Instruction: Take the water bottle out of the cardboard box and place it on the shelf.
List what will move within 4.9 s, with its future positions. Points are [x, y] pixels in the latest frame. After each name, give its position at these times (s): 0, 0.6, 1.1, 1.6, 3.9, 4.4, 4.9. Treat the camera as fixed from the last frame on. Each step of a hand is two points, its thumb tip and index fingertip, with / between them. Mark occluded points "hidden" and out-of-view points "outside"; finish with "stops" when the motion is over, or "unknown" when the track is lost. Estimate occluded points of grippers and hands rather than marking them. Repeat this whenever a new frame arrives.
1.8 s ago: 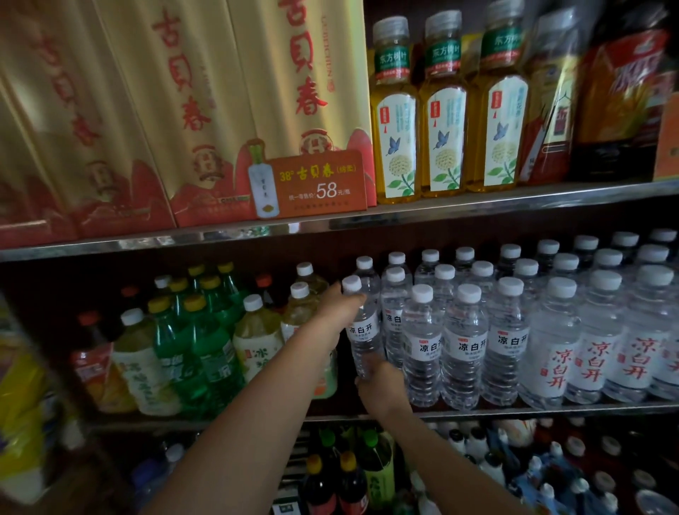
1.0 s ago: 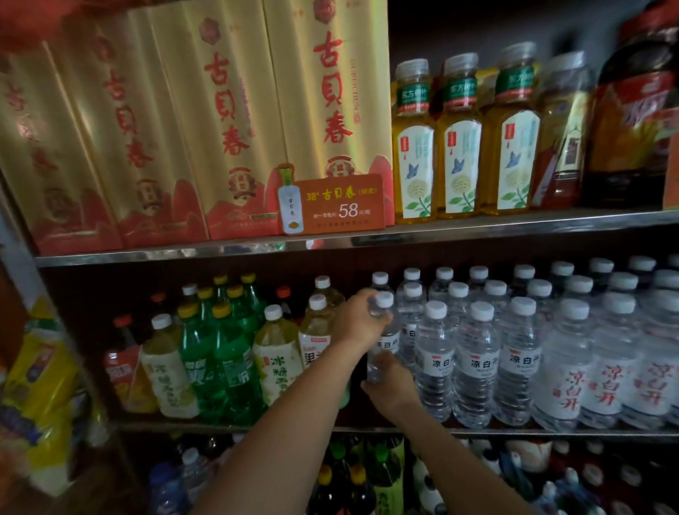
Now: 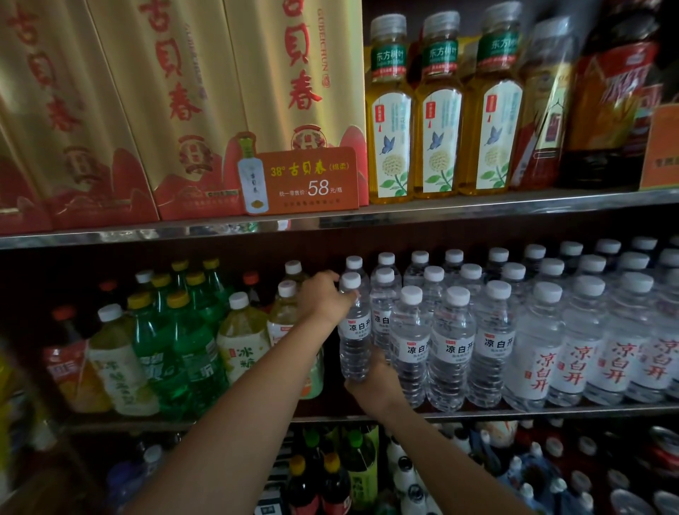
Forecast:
left hand: [358, 289]/[344, 281] [358, 293]/[339, 283] [321, 307]/[316, 312] outside unknown
right hand: [349, 380]/[367, 348] [347, 386]/[370, 347] [315, 386]/[327, 372] outside unknown

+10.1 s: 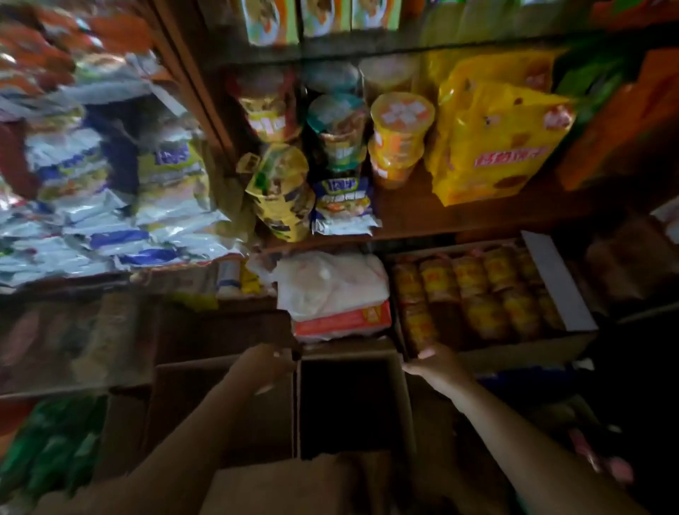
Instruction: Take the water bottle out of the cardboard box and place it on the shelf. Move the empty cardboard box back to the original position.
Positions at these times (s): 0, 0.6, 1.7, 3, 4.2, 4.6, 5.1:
small white cardboard box with torn edge and red writing: [352, 406] [352, 402] [330, 427] hidden hidden hidden hidden
left hand: [293, 360]/[282, 354] [317, 414]/[303, 401] [244, 478]/[252, 450] unknown
right hand: [401, 365]/[425, 365] [390, 397]/[409, 389] [397, 386]/[400, 362] unknown

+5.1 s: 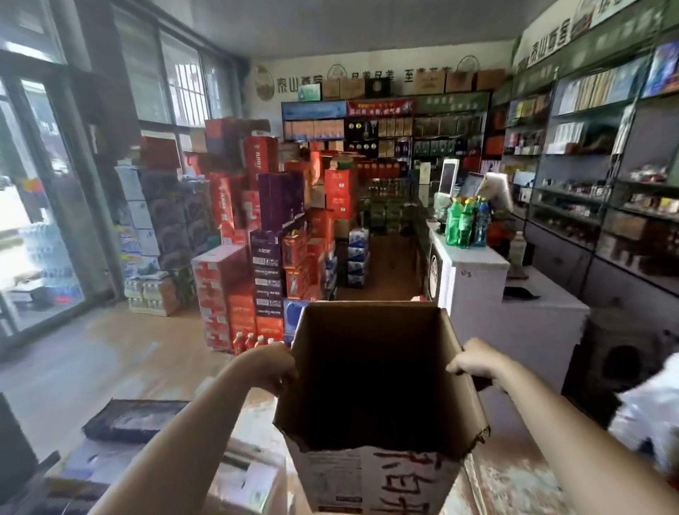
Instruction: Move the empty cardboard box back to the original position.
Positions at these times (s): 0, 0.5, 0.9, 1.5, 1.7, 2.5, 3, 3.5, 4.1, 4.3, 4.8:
small white cardboard box with torn edge and red writing: [377, 401] [364, 283] [370, 254] [375, 234] [378, 229] [370, 224] [358, 232] [348, 253] [342, 262] [343, 261] [345, 248]
left hand: [291, 375]/[296, 368] [321, 271]/[323, 272] [340, 248]/[342, 247] [353, 228]/[355, 229] [358, 223]/[359, 224] [356, 225]/[356, 224] [350, 235]/[347, 236] [344, 261]/[344, 260] [341, 269]/[340, 272] [342, 267]/[339, 272] [345, 251]/[345, 254]
right hand: [445, 368]/[456, 363] [403, 272]/[408, 268] [398, 244]/[401, 242] [395, 228]/[401, 228] [396, 222]/[400, 223] [380, 219]/[381, 220] [365, 231]/[365, 232] [354, 251]/[353, 252] [346, 259]/[345, 260] [345, 258]/[344, 259] [347, 246]/[345, 248]

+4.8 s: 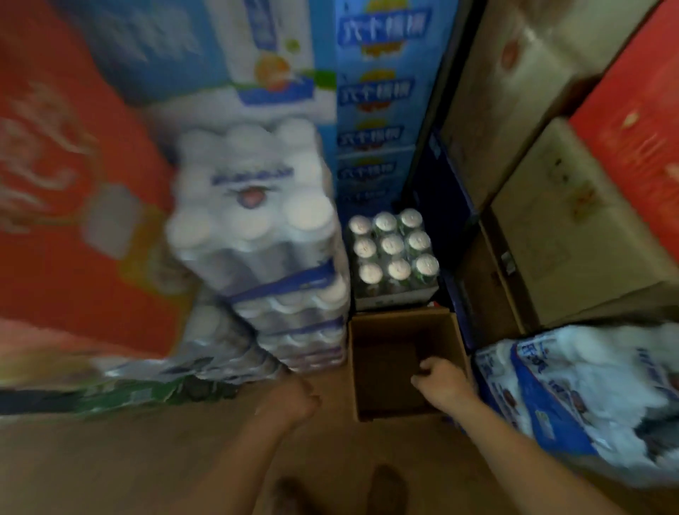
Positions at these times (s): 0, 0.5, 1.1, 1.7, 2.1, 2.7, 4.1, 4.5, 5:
left hand: [313, 396]/[308, 403] outside unknown
right hand: [411, 373]/[418, 358] outside/[5, 441] unknown

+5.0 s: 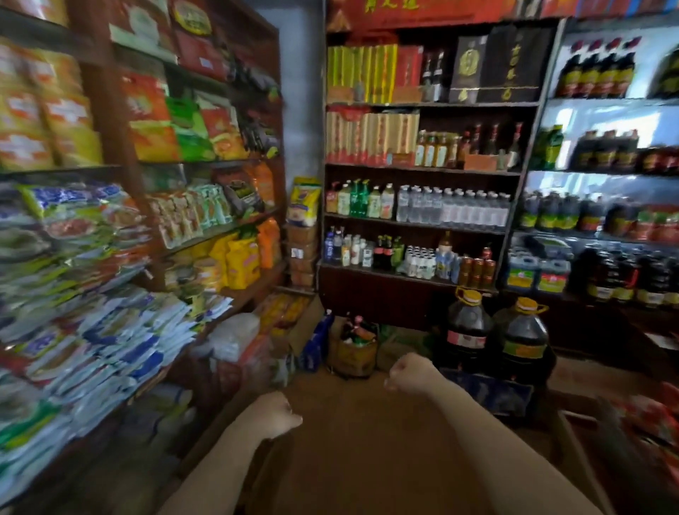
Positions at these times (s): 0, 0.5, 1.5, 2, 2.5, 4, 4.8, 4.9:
wide brown cardboard box with black writing: [239, 440] [239, 440] [239, 440] [244, 437] [250, 456] [229, 343] outside outside
left hand: [302, 415]/[287, 424] [233, 348]/[220, 356] [210, 396]/[208, 406] [226, 459]/[217, 478] [221, 493]/[217, 506] [199, 372]/[189, 381] outside unknown
right hand: [385, 381]/[392, 386] [295, 321]/[300, 325] [253, 347]/[257, 339] [256, 395]/[261, 389] [268, 406]/[270, 404] [245, 287]/[234, 287] [176, 354]/[152, 346] [146, 411]/[86, 417]

